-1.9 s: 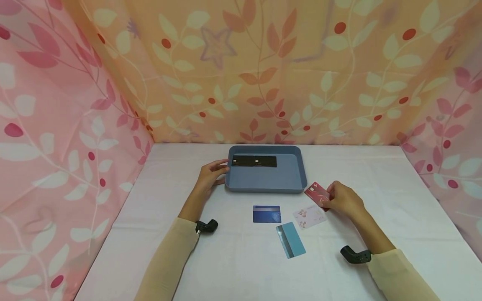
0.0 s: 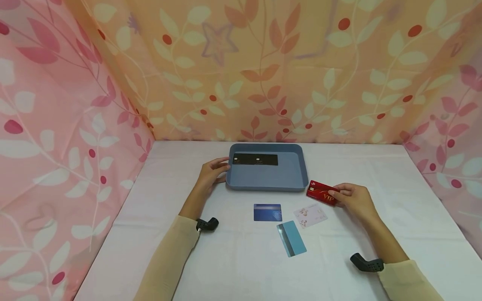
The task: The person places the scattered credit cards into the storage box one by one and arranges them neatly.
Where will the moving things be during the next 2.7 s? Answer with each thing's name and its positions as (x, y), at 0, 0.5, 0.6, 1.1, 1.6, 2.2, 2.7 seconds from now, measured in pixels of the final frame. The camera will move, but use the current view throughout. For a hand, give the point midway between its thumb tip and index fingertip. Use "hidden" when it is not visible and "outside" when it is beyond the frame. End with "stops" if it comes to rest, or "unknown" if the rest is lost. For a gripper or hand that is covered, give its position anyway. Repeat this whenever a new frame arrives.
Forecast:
red VIP card: (322, 193) (325, 190) (326, 190) (320, 178) (309, 168) (297, 158) (291, 156)
right hand: (332, 192) (338, 185) (338, 184) (333, 173) (320, 162) (308, 151) (301, 147)

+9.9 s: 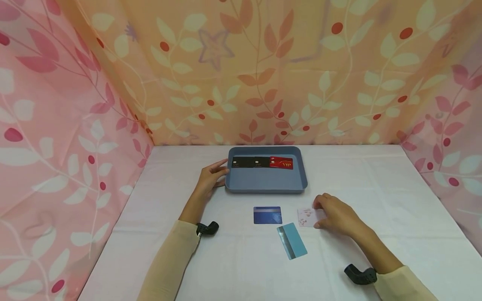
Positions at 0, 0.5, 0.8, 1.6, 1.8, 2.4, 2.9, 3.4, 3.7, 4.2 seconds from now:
pale pink floral card: (312, 217) (314, 220) (314, 216) (316, 196) (311, 191) (302, 185) (293, 186) (283, 178) (279, 176) (273, 168)
right hand: (314, 220) (317, 220) (319, 217) (320, 195) (319, 190) (311, 182) (301, 178) (294, 176) (290, 174) (283, 166)

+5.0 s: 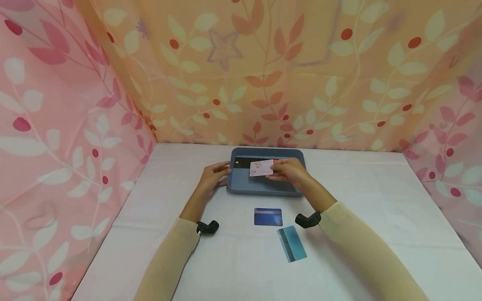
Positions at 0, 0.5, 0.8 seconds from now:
pale pink floral card: (261, 168) (253, 170) (250, 172)
right hand: (269, 166) (261, 170) (257, 171)

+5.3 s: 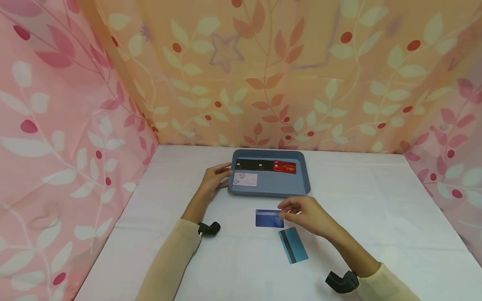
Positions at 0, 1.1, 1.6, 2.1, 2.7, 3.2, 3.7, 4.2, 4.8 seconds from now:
light blue card: (293, 245) (292, 245) (293, 245) (293, 245) (294, 246) (295, 246) (297, 247) (296, 246) (289, 229)
right hand: (278, 214) (286, 243) (286, 245) (287, 245) (287, 244) (287, 239) (290, 238) (289, 234) (291, 217)

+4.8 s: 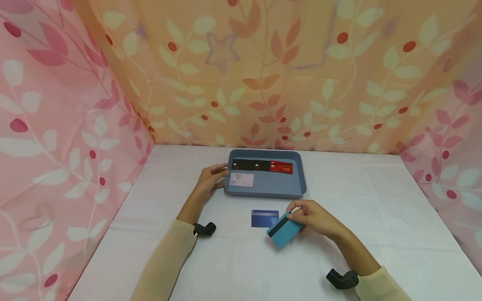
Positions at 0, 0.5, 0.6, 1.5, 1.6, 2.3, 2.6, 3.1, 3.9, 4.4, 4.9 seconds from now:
light blue card: (285, 230) (286, 222) (286, 222) (280, 220) (278, 216) (284, 202) (284, 194) (281, 181) (273, 174) (267, 177) (265, 178)
right hand: (287, 218) (289, 212) (289, 212) (287, 212) (285, 209) (293, 197) (295, 188) (292, 177) (282, 170) (276, 173) (274, 175)

